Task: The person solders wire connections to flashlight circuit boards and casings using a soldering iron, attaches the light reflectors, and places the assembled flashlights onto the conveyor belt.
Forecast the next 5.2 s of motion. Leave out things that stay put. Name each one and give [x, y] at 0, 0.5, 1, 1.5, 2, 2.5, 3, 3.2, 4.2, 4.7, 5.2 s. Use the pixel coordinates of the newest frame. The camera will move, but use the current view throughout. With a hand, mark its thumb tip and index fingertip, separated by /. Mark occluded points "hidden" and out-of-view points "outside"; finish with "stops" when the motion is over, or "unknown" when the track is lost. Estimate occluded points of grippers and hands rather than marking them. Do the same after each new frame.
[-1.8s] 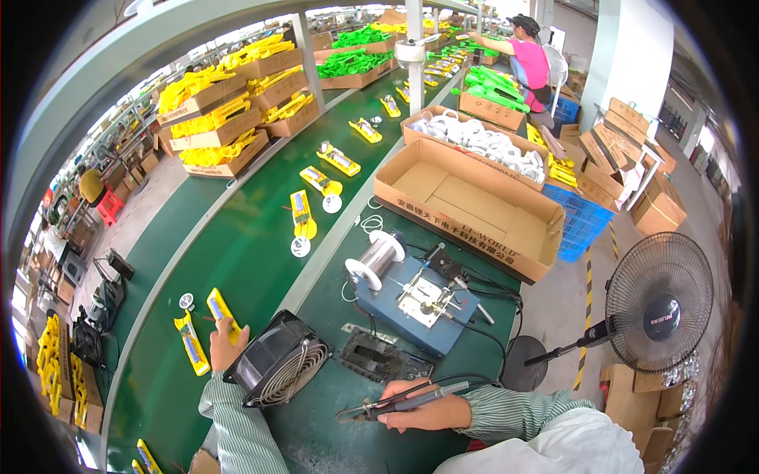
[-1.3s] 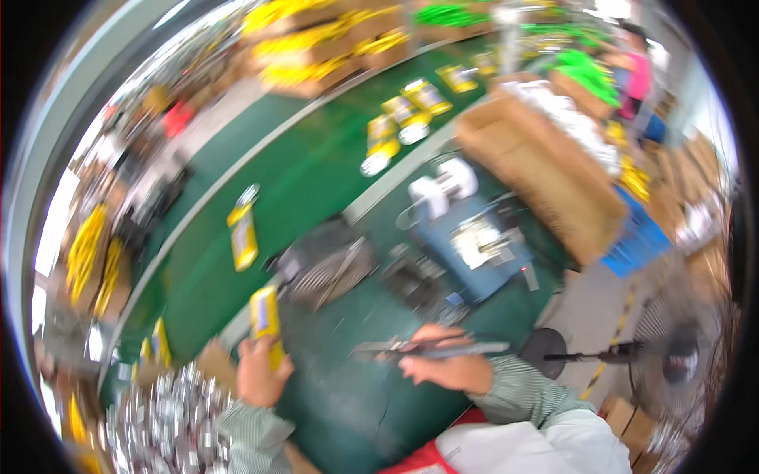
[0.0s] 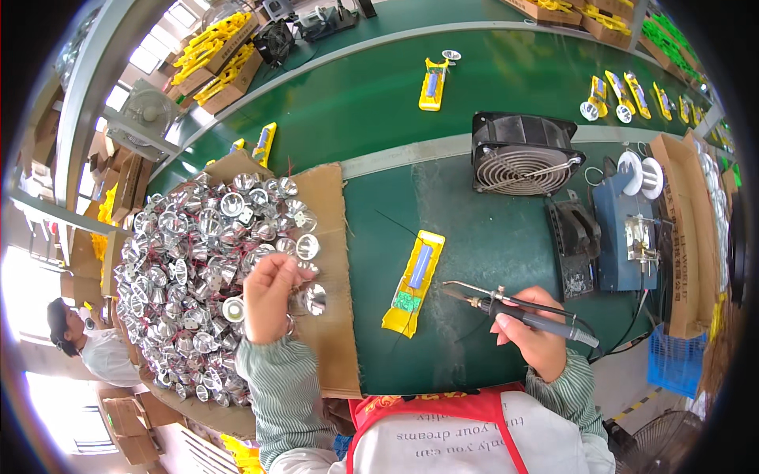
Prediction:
soldering iron: [524, 318] [497, 325] [488, 319] [490, 318] [495, 323] [505, 321] [498, 322] [501, 322] [498, 318] [518, 311] [551, 310]
left hand: [293, 264]/[299, 265] [392, 313]/[390, 310] [395, 314]/[391, 313] [395, 315]/[393, 311] [395, 318]/[389, 312] [375, 303]/[371, 301] [387, 317]/[383, 316] [387, 318]/[384, 318] [391, 322]/[388, 320] [375, 303]/[382, 282] [390, 291]/[384, 285]
right hand: [503, 318]/[509, 309] [468, 328]/[473, 318] [459, 321]/[464, 315] [460, 321]/[467, 315] [468, 325]/[473, 315] [477, 322]/[481, 316] [471, 325]/[476, 315] [472, 325]/[476, 317] [471, 321]/[474, 315] [489, 315]/[491, 311] [527, 307]/[528, 304]

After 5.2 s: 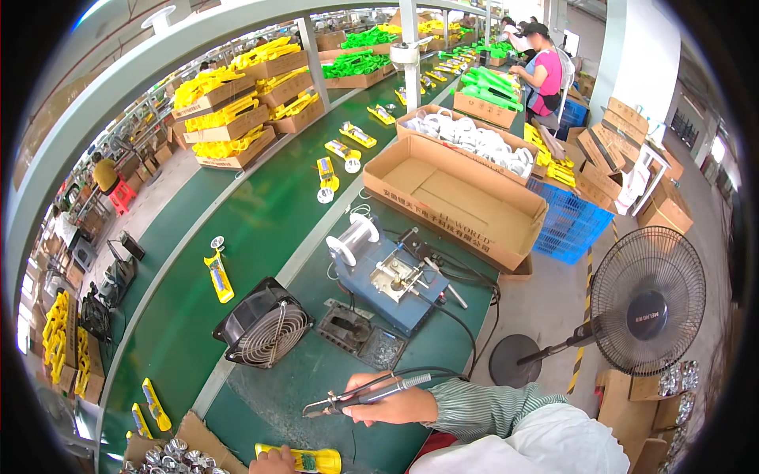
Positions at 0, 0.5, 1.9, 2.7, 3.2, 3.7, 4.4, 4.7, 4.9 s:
soldering iron: [370, 395] [365, 401] [349, 426] [355, 418] [354, 417] [353, 416] [346, 423] stops
left hand: [290, 465]/[285, 464] [298, 465]/[289, 459] [303, 466]/[300, 464] outside outside [295, 468]/[289, 466] [303, 467]/[299, 466] stops
right hand: [348, 413]/[350, 408] [350, 419]/[348, 410] [337, 443]/[335, 435] [342, 435]/[340, 427] [342, 434]/[340, 426] [343, 434]/[338, 426] [336, 441]/[333, 434] stops

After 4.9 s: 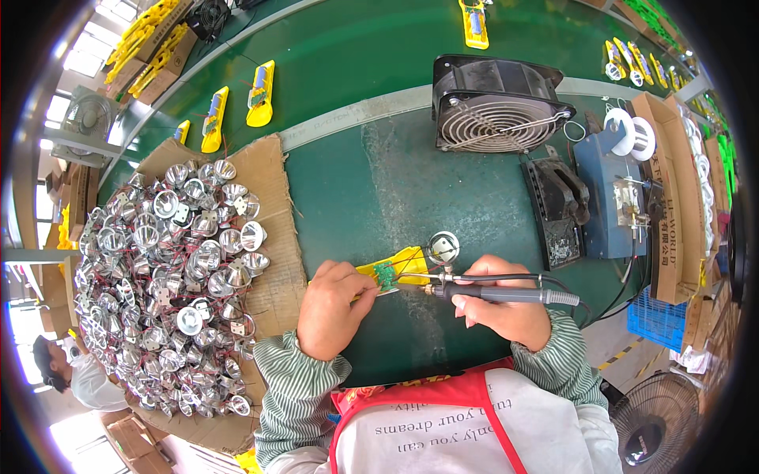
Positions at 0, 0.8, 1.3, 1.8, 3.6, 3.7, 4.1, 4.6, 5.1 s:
soldering iron: [492, 293] [491, 296] [489, 295] [509, 289] [523, 267] [523, 267] [533, 284] [520, 295] [501, 297]
yellow flashlight casing with battery and circuit board: [372, 276] [372, 276] [372, 276] [372, 276] [458, 30] stops
yellow flashlight casing with battery and circuit board: [261, 94] [261, 94] [261, 94] [261, 94] [315, 101] [318, 113] [402, 235] [389, 252] [389, 252]
silver light reflector with wires: hidden hidden hidden hidden hidden hidden [257, 243] [297, 280] [343, 320]
left hand: [371, 292]/[370, 289] [373, 292]/[370, 288] [373, 291]/[372, 286] [373, 291]/[371, 286] [300, 152]/[291, 103] [305, 167]/[295, 117] [392, 297]/[390, 259] [266, 215]/[255, 213] [338, 282]/[335, 278]
right hand: [460, 304]/[462, 291] [461, 306]/[463, 291] [460, 305]/[462, 291] [479, 294]/[482, 281] [492, 276]/[493, 267] [494, 276]/[494, 267] [511, 286]/[516, 276] [498, 297]/[504, 285] [471, 301]/[478, 289]

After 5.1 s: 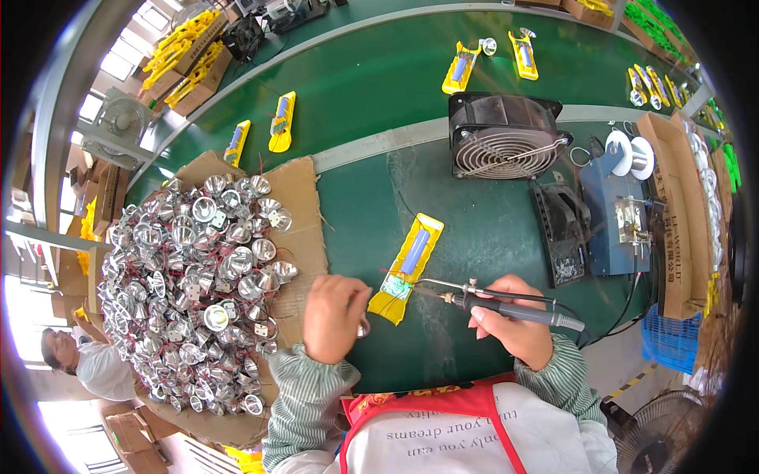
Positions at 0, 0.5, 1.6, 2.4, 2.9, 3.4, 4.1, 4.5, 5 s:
soldering iron: [506, 309] [484, 307] [498, 309] [488, 308] [486, 307] [508, 304] [549, 296] [544, 295] [517, 312]
yellow flashlight casing with battery and circuit board: [407, 268] [407, 268] [407, 268] [407, 268] [407, 268] [407, 268] [410, 273] [388, 293] [389, 295]
silver light reflector with wires: [362, 326] [374, 331] [393, 332] stops
left hand: [359, 292]/[357, 289] [382, 301]/[378, 297] [357, 314]/[346, 304] [386, 308]/[382, 305] [387, 308]/[384, 306] [386, 308]/[384, 306] [394, 280]/[425, 271] [390, 310]/[384, 281] [389, 297]/[386, 291]
right hand: [478, 312]/[486, 302] [453, 309]/[459, 299] [469, 313]/[472, 304] [460, 312]/[463, 303] [458, 313]/[462, 302] [480, 308]/[482, 295] [529, 295]/[535, 287] [522, 295]/[528, 284] [490, 315]/[497, 302]

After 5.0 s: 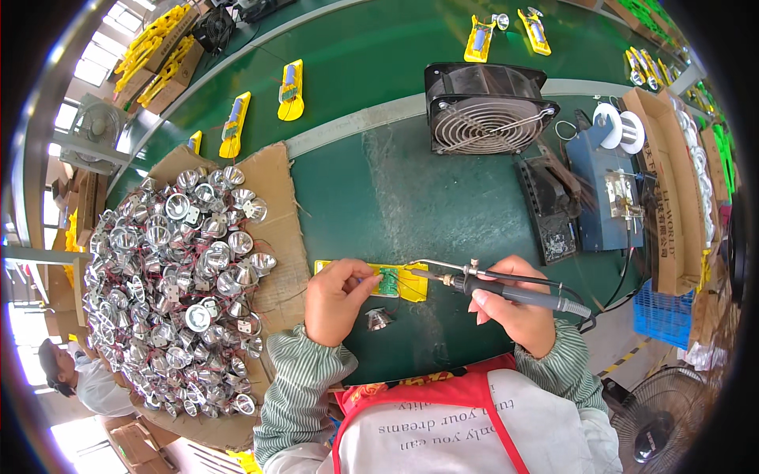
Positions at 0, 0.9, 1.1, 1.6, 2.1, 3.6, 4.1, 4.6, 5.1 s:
soldering iron: [508, 292] [483, 300] [483, 299] [492, 300] [522, 283] [518, 254] [515, 254] [519, 281] [503, 292]
yellow flashlight casing with battery and circuit board: [371, 280] [371, 280] [371, 280] [371, 280] [384, 272] [438, 40] [446, 39] stops
yellow flashlight casing with battery and circuit board: [291, 90] [291, 90] [291, 90] [291, 90] [291, 90] [291, 90] [334, 65] [396, 225] [381, 247]
silver light reflector with wires: [378, 319] [378, 319] [378, 319] [378, 319] [378, 319] [471, 41] [483, 41] stops
left hand: [372, 283]/[369, 276] [371, 291]/[368, 288] [372, 292]/[369, 288] [371, 293]/[371, 287] [364, 288]/[359, 284] [394, 69]/[386, 58] [319, 105]/[313, 68] [376, 279]/[379, 238] [254, 268]/[252, 266]
right hand: [480, 296]/[486, 282] [454, 305]/[457, 293] [452, 304]/[457, 293] [462, 304]/[467, 293] [484, 286]/[485, 273] [490, 255]/[491, 247] [484, 252]/[483, 246] [494, 282]/[493, 273] [480, 296]/[485, 282]

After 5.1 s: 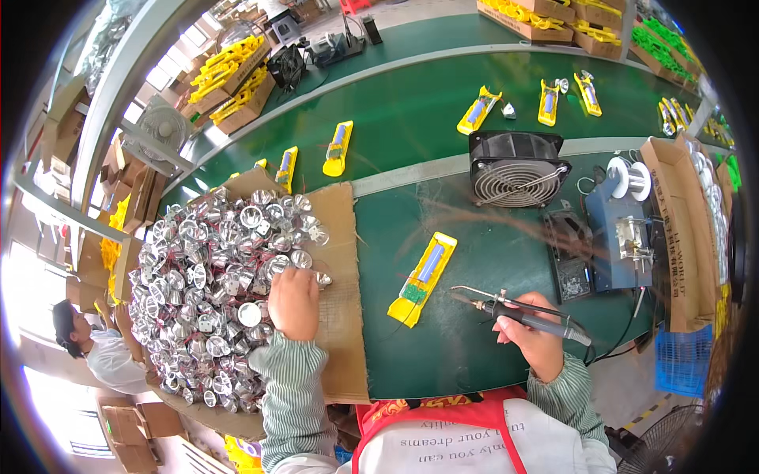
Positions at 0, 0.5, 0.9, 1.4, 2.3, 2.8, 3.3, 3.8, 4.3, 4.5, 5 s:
soldering iron: [524, 319] [524, 308] [523, 310] [513, 315] [499, 311] [497, 313] [505, 310] [497, 309] [494, 309] [503, 309] [523, 308]
silver light reflector with wires: hidden [319, 237] [321, 289] [382, 333] [389, 320] [392, 321] [391, 321] hidden hidden hidden hidden
left hand: [313, 280]/[312, 278] [320, 277]/[316, 264] [326, 261]/[324, 258] [388, 303]/[384, 301] [404, 311]/[399, 311] [405, 312]/[400, 312] [404, 312]/[400, 311] [407, 303]/[403, 303] [408, 304]/[403, 304] [408, 303]/[404, 303] [409, 314]/[402, 306]
right hand: [505, 321]/[510, 309] [506, 309]/[511, 301] [505, 311]/[511, 303] [487, 318]/[491, 308] [472, 313]/[476, 308] [471, 317]/[477, 307] [480, 312]/[483, 305] [473, 314]/[477, 302] [469, 313]/[474, 304] [477, 311]/[483, 301] [499, 310]/[503, 299]

